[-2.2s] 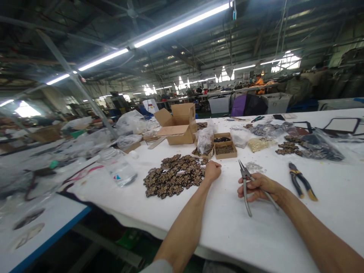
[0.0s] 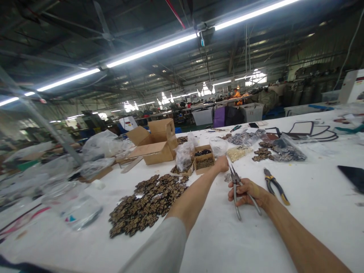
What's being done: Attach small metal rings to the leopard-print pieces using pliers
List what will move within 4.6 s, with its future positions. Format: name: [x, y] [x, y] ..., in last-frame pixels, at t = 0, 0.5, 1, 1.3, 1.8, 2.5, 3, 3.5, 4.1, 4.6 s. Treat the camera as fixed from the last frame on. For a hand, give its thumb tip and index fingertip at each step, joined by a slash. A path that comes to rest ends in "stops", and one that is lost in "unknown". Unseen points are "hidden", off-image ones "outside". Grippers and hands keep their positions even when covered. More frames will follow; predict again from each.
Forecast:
grey needle-nose pliers: [236, 182] [236, 182] [227, 191] [220, 198] [219, 199] [215, 200] stops
left hand: [227, 169]/[227, 168] [228, 173]/[228, 168] [211, 181]/[212, 179] [211, 182]/[210, 180] [211, 183]/[209, 180] [210, 184]/[211, 181] [211, 184]/[211, 181] [209, 180]/[212, 179] stops
right hand: [239, 193]/[232, 185] [237, 194]/[231, 187] [229, 204]/[223, 195] [224, 210]/[216, 201] [225, 212]/[217, 199] [223, 214]/[213, 202] stops

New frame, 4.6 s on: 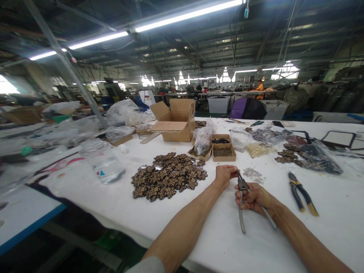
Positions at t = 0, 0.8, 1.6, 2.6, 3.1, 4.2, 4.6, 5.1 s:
left hand: [238, 167]/[237, 168] [236, 168]/[236, 167] [237, 168]/[236, 168] [234, 165]/[235, 166] [239, 169]/[238, 171] [236, 167]/[238, 165] [234, 166]/[237, 162] [234, 166]/[235, 159]

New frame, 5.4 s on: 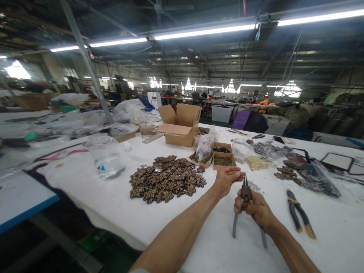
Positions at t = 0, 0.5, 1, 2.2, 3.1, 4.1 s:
grey needle-nose pliers: [246, 196] [270, 187] stops
left hand: [241, 174]/[240, 171] [268, 217]/[254, 195] [257, 212]/[253, 193] stops
right hand: [248, 209]/[243, 194] [262, 194]/[265, 186] [257, 189]/[259, 185] [252, 185]/[257, 185] stops

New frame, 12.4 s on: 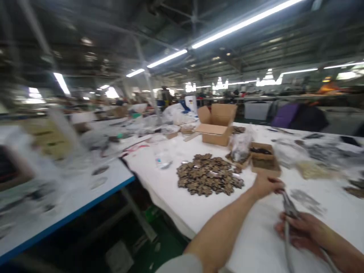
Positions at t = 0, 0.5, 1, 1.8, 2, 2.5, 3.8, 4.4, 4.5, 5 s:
grey needle-nose pliers: hidden [310, 205] [326, 204] outside outside outside [318, 204] [308, 207] stops
small metal ring: hidden hidden hidden hidden hidden hidden [292, 177] [297, 183] stops

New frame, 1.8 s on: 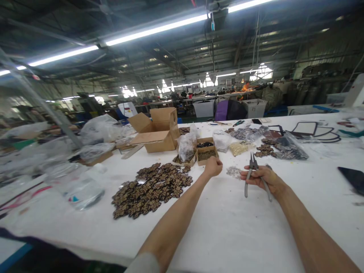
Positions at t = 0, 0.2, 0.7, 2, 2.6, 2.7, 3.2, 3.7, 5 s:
grey needle-nose pliers: [254, 167] [253, 167] [251, 167] [227, 185] [221, 192] [221, 192] [221, 191] [221, 191] [241, 167]
left hand: [220, 167]/[222, 167] [231, 165]/[234, 165] [236, 165]/[236, 162] [215, 171]/[213, 172] [217, 173]/[215, 173] [217, 173]/[215, 173] [217, 174]/[216, 173] [214, 171]/[215, 169] [246, 204]/[231, 180]
right hand: [252, 177]/[246, 169] [253, 177]/[246, 169] [251, 177]/[245, 169] [232, 200]/[224, 191] [229, 207]/[217, 200] [230, 206]/[217, 199] [229, 206]/[217, 198] [227, 205]/[217, 197] [235, 175]/[235, 170]

